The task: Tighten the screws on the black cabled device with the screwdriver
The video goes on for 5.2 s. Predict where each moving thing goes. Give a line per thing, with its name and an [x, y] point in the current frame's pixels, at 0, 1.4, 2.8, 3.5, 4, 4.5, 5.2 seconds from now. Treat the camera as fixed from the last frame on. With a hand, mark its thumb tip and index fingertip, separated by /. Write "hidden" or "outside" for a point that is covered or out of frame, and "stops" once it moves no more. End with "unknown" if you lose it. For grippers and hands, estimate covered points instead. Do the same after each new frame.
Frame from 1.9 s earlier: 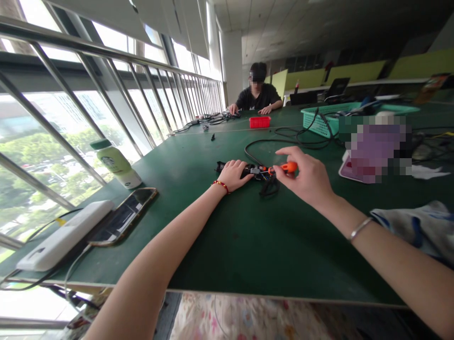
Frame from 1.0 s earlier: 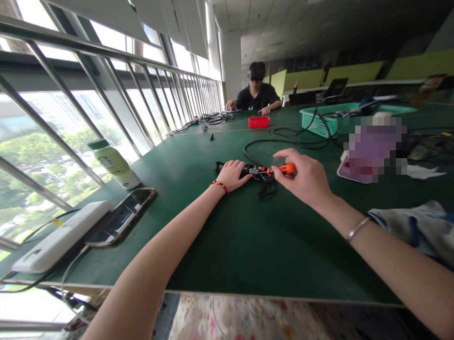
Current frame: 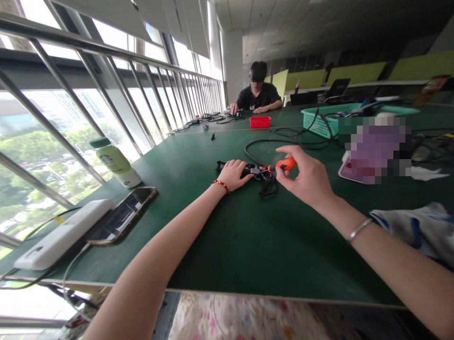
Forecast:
orange-handled screwdriver: [284, 165] [250, 216] [272, 170] [278, 170] [278, 169] [278, 169] [270, 173]
black cabled device: [248, 171] [194, 167] [235, 170] [251, 166] stops
left hand: [253, 175]/[248, 168] [195, 170]/[187, 173] [231, 176]/[228, 167] [187, 167]/[191, 159] [195, 170]/[202, 167] unknown
right hand: [280, 169]/[276, 153] [248, 228]/[245, 221] [269, 178]/[265, 170] [275, 178]/[271, 167] [274, 177]/[271, 168] [275, 178]/[271, 169] [268, 182]/[263, 173]

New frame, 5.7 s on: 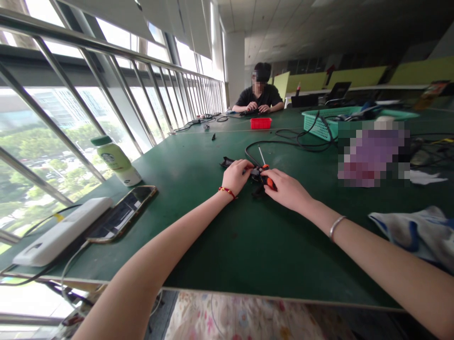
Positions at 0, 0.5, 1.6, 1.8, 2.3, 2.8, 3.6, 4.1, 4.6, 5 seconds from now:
orange-handled screwdriver: [267, 176] [267, 176] [267, 177] [268, 176] [268, 176] [269, 175] [275, 168] [290, 165] stops
left hand: [249, 170]/[253, 170] [252, 176]/[252, 173] [253, 176]/[254, 176] [256, 173]/[257, 174] [256, 173]/[257, 174] [258, 175]/[260, 174] [248, 176]/[246, 161] [252, 179]/[246, 168] stops
right hand: [266, 186]/[261, 177] [266, 187]/[261, 176] [266, 188]/[261, 176] [266, 188]/[261, 175] [266, 188]/[261, 174] [267, 186]/[262, 171] [277, 173]/[270, 165] [278, 165]/[281, 166] [278, 165]/[280, 166] [285, 167]/[281, 159]

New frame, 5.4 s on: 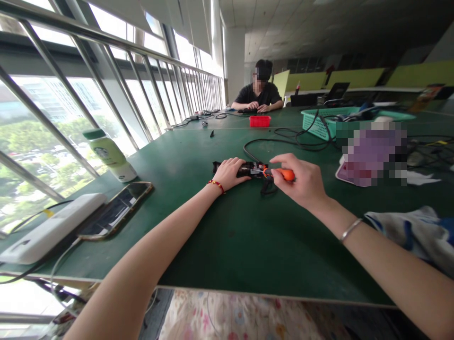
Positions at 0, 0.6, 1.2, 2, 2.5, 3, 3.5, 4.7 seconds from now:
right hand: [274, 172]/[272, 164] [273, 173]/[272, 165] [273, 177]/[269, 164] [269, 177]/[269, 173] [275, 179]/[269, 166] [273, 179]/[269, 166] stops

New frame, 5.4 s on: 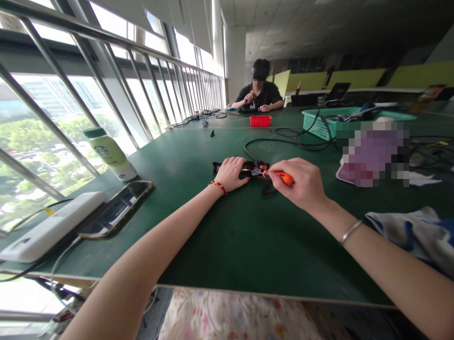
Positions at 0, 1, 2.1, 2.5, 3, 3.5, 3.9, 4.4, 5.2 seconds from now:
orange-handled screwdriver: [282, 177] [279, 168] [275, 173] [274, 173] stops
right hand: [271, 175]/[270, 176] [276, 173]/[271, 158] [270, 174]/[268, 169] [270, 178]/[266, 168] [270, 180]/[265, 170] stops

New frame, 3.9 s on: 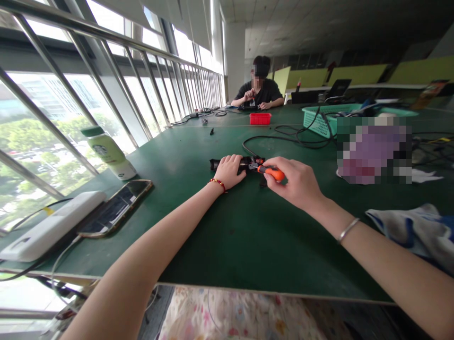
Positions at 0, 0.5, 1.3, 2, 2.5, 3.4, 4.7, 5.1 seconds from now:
orange-handled screwdriver: [272, 174] [272, 174] [274, 174] [276, 164] [284, 165] [281, 166] [278, 171] [277, 175]
right hand: [267, 176]/[265, 169] [267, 177]/[265, 168] [266, 176]/[264, 170] [273, 170]/[269, 153] [277, 166]/[274, 156] [276, 171]/[272, 157] [273, 174]/[268, 163] [269, 175]/[267, 174]

